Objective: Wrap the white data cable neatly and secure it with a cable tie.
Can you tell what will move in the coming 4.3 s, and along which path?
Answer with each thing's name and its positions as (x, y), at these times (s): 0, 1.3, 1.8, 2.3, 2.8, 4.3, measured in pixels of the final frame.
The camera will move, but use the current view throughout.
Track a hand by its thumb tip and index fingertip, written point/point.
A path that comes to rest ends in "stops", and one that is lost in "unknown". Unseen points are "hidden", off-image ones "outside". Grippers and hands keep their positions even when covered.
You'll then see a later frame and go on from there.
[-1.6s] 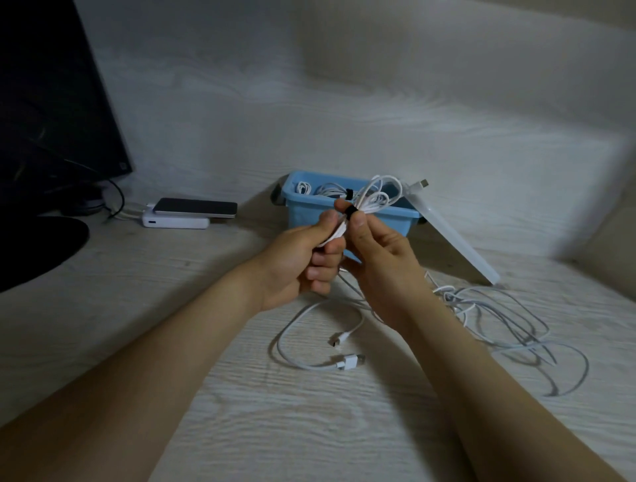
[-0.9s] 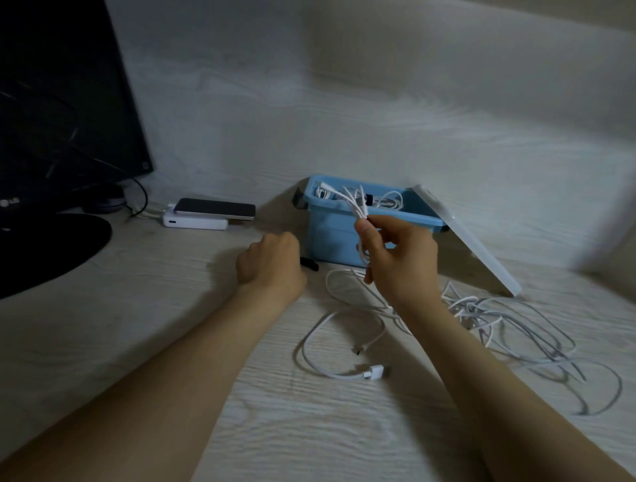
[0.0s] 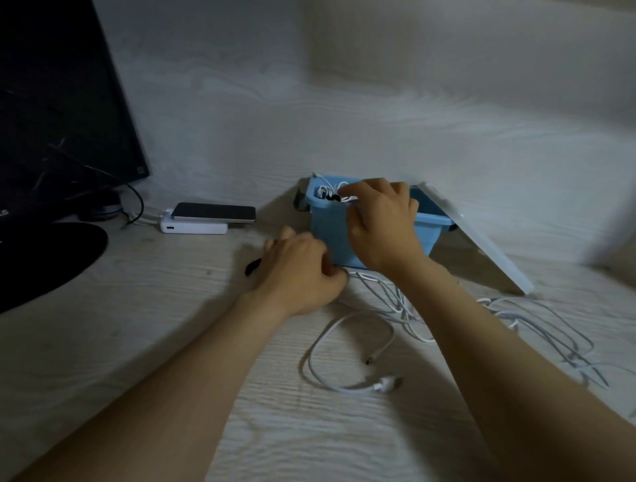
white data cable: (376, 284) (374, 278) (377, 227) (352, 277) (382, 245) (362, 248)
left hand: (341, 271)/(322, 277) (326, 267)/(334, 254) (341, 217)/(325, 245) (336, 238)/(321, 216) (366, 244)/(379, 247) (352, 225)/(356, 234)
right hand: (355, 208)/(341, 194) (400, 296)/(415, 307) (411, 232)/(405, 240) (439, 262)/(404, 251) (411, 256)/(409, 267) (445, 232)/(425, 223)

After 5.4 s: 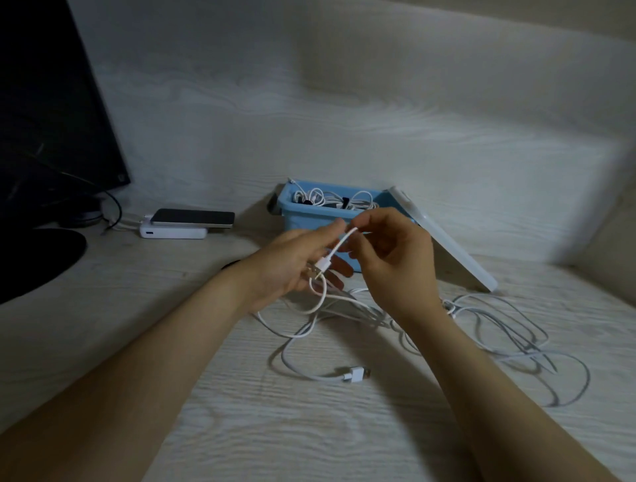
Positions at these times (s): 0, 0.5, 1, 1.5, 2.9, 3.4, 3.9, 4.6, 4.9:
white data cable: (321, 270) (308, 270) (305, 255) (331, 246) (310, 250) (303, 245) (299, 237) (284, 255) (301, 237)
left hand: (345, 225)/(351, 252) (329, 226)/(332, 239) (299, 202)/(318, 234) (349, 227)/(349, 216) (338, 226)/(346, 234) (296, 206)/(299, 209) (294, 201)/(302, 205) (252, 185)/(236, 194) (290, 212)/(259, 192)
right hand: (356, 234)/(354, 226) (328, 249)/(332, 228) (329, 253)/(334, 232) (371, 209)/(352, 256) (351, 246)/(354, 222) (404, 265)/(413, 265) (357, 253)/(356, 207) (305, 264)/(318, 268) (335, 231)/(348, 203)

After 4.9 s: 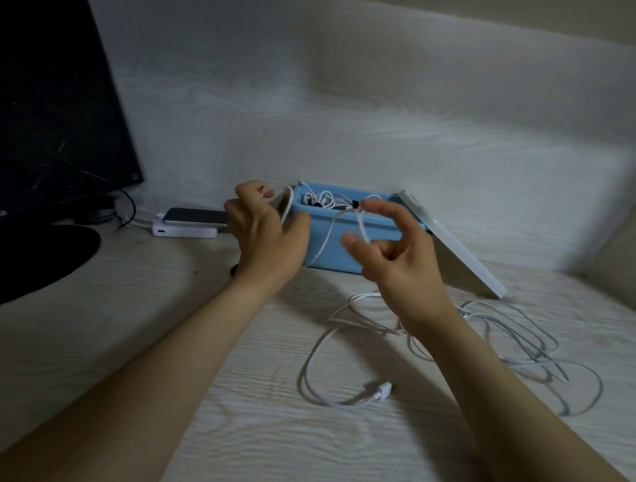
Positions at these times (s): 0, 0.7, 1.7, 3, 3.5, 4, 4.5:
white data cable: (313, 238) (324, 260) (325, 245) (288, 217) (322, 245) (327, 231) (296, 237)
left hand: (302, 214)/(272, 194) (328, 251)/(314, 252) (329, 200)/(358, 217) (318, 196)/(287, 207) (317, 263)/(329, 234) (329, 194)/(360, 202) (268, 196)/(292, 212)
right hand: (348, 234)/(361, 206) (417, 251)/(406, 225) (380, 226)/(383, 218) (355, 233)/(342, 246) (367, 228)/(356, 212) (373, 231)/(360, 210) (351, 247)/(362, 223)

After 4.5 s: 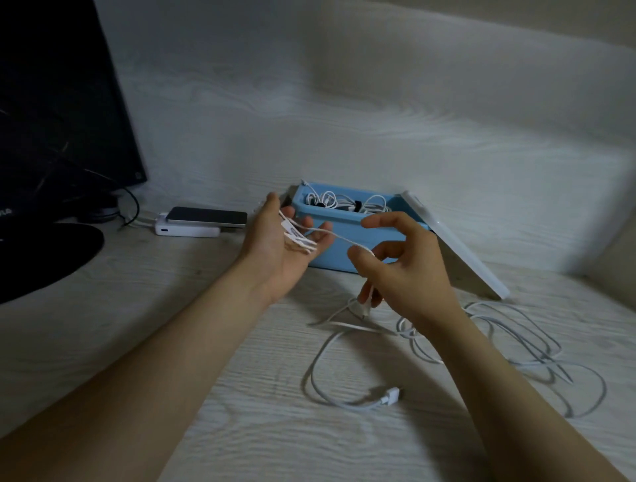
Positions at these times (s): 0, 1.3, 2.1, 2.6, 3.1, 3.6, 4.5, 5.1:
white data cable: (300, 237) (323, 239) (355, 263) (360, 276) (355, 283) (350, 285) (339, 256) (353, 249)
left hand: (272, 196)/(296, 212) (357, 236)/(352, 236) (365, 305)/(371, 310) (367, 308)/(383, 293) (377, 267)/(386, 284) (364, 328)/(357, 316) (350, 258)/(349, 274) (359, 266)/(357, 275)
right hand: (355, 247)/(366, 224) (318, 280)/(319, 266) (343, 249)/(347, 249) (364, 233)/(374, 263) (373, 226)/(372, 276) (357, 235)/(364, 272) (358, 247)/(363, 221) (349, 242)/(364, 248)

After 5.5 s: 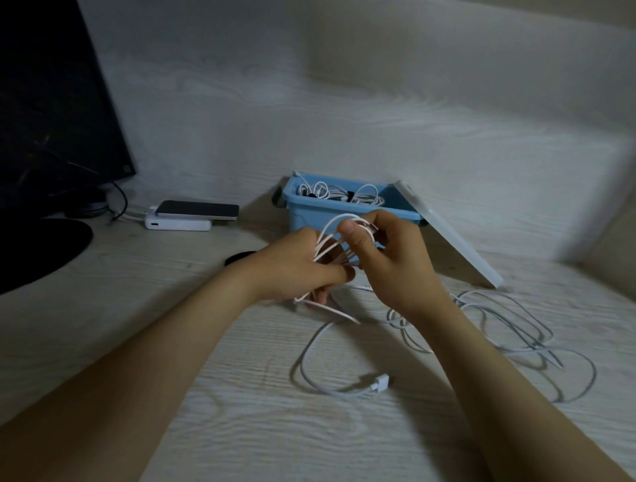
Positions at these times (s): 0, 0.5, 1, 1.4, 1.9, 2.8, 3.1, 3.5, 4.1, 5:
white data cable: (337, 244) (336, 247) (331, 264) (344, 271) (338, 262) (261, 205) (236, 203) (225, 203) (255, 207) (266, 213)
black cable tie: (241, 255) (241, 255) (241, 255) (241, 255) (241, 255) (241, 255) (241, 255) (250, 243) (303, 214) (311, 223)
black cable tie: hidden hidden hidden hidden hidden hidden hidden (268, 261) (303, 232) (307, 257)
left hand: (347, 270)/(339, 276) (359, 244)/(348, 265) (338, 204)/(344, 283) (368, 259)/(361, 287) (346, 282)/(343, 292) (258, 221)/(262, 231) (238, 200)/(244, 232) (249, 227)/(235, 235) (296, 230)/(293, 234) (301, 244)/(274, 242)
right hand: (346, 220)/(350, 238) (374, 206)/(360, 222) (349, 225)/(336, 233) (361, 226)/(369, 245) (357, 220)/(354, 248) (303, 271)/(293, 262) (278, 277)/(261, 243) (291, 270)/(292, 268) (306, 239)/(295, 251) (305, 246)/(310, 256)

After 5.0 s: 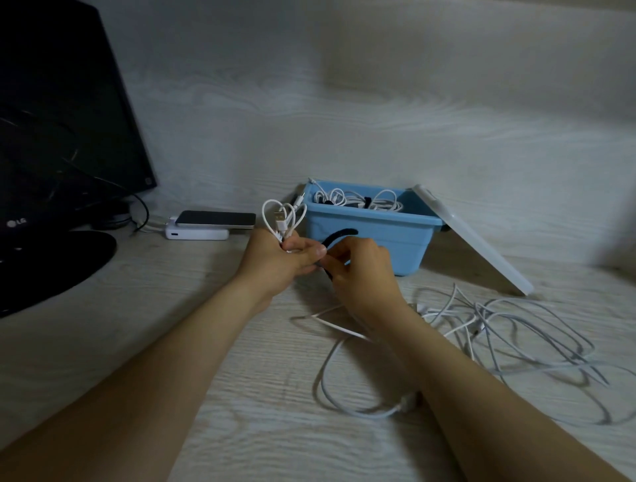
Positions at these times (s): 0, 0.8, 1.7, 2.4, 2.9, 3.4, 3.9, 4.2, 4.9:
white data cable: (283, 222) (271, 234) (314, 212) (334, 213) (337, 216) (352, 229) (351, 257) (341, 254) (330, 251)
black cable tie: (335, 237) (344, 231) (348, 201) (311, 219) (326, 255) (320, 221) (340, 232) (339, 227) (345, 232)
black cable tie: (326, 266) (268, 256) (237, 272) stops
left hand: (318, 252)/(292, 251) (265, 252)/(258, 253) (311, 224)/(313, 244) (314, 240)/(345, 230) (325, 214)/(332, 240) (336, 228)/(336, 250) (339, 253)/(347, 243) (333, 252)/(337, 246) (352, 255)/(343, 243)
right hand: (323, 254)/(328, 265) (352, 240)/(339, 250) (350, 221)/(355, 211) (327, 235)/(330, 243) (322, 235)/(323, 251) (339, 232)/(338, 242) (363, 215)/(354, 226) (345, 232)/(349, 225) (360, 218)/(356, 216)

